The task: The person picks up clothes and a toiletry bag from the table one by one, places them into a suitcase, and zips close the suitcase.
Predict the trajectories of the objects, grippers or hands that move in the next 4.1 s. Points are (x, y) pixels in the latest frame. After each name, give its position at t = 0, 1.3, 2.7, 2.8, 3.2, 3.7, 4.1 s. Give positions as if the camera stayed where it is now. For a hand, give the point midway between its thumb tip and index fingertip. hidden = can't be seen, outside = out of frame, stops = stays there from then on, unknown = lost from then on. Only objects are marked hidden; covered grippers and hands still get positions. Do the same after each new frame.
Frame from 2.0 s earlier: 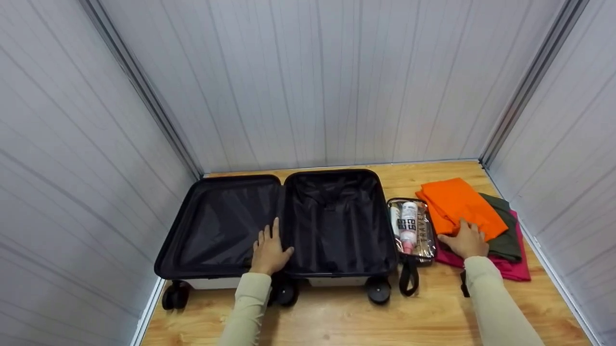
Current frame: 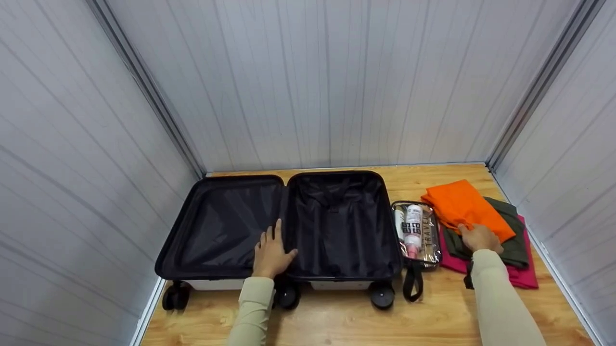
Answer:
right hand: (463, 223) (454, 221) (470, 202) (471, 201) (475, 204) (480, 201) (476, 195)

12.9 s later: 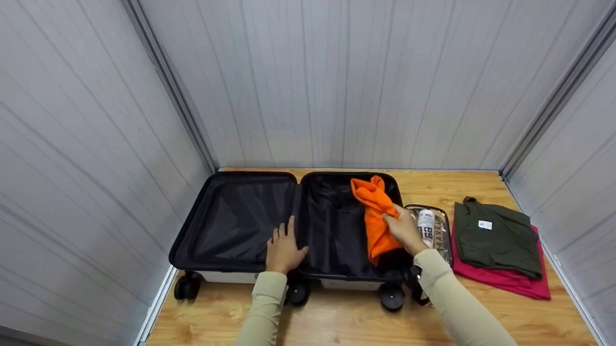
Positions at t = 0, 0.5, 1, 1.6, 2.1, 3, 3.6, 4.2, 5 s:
orange shirt: hidden (371, 219) (364, 221) (359, 224) (356, 228) (349, 232) stops

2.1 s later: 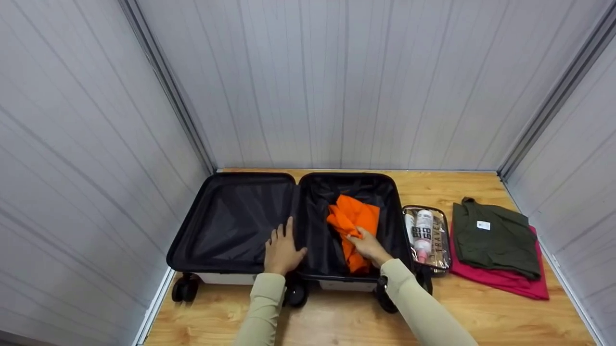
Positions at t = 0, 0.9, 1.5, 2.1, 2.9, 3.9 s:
right hand: (344, 230) (330, 242) (331, 259) (331, 262) (341, 245) (442, 219)

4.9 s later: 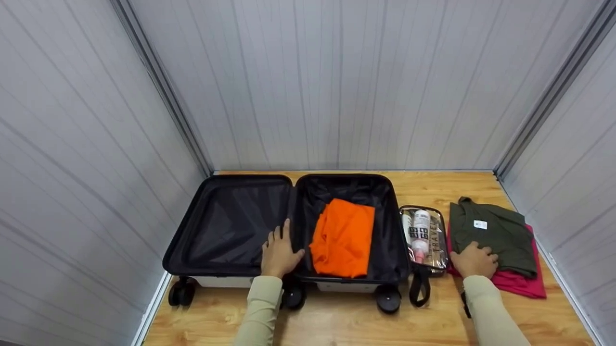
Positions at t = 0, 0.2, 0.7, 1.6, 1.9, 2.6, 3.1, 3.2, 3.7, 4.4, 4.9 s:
right hand: (462, 249) (462, 250) (463, 250) (476, 248) stops

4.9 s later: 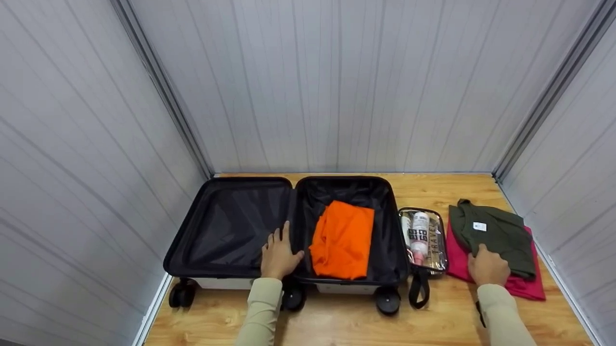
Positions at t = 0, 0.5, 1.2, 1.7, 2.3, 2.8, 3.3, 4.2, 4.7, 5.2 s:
dark green shirt: (493, 237) (493, 237) (498, 234) (500, 230) (496, 223) (494, 218) (492, 216) (482, 214) (475, 209) (472, 205)
right hand: (474, 250) (477, 249) (486, 242) (492, 242) (505, 232) (508, 227) (507, 221) (496, 202) (492, 197) (490, 193)

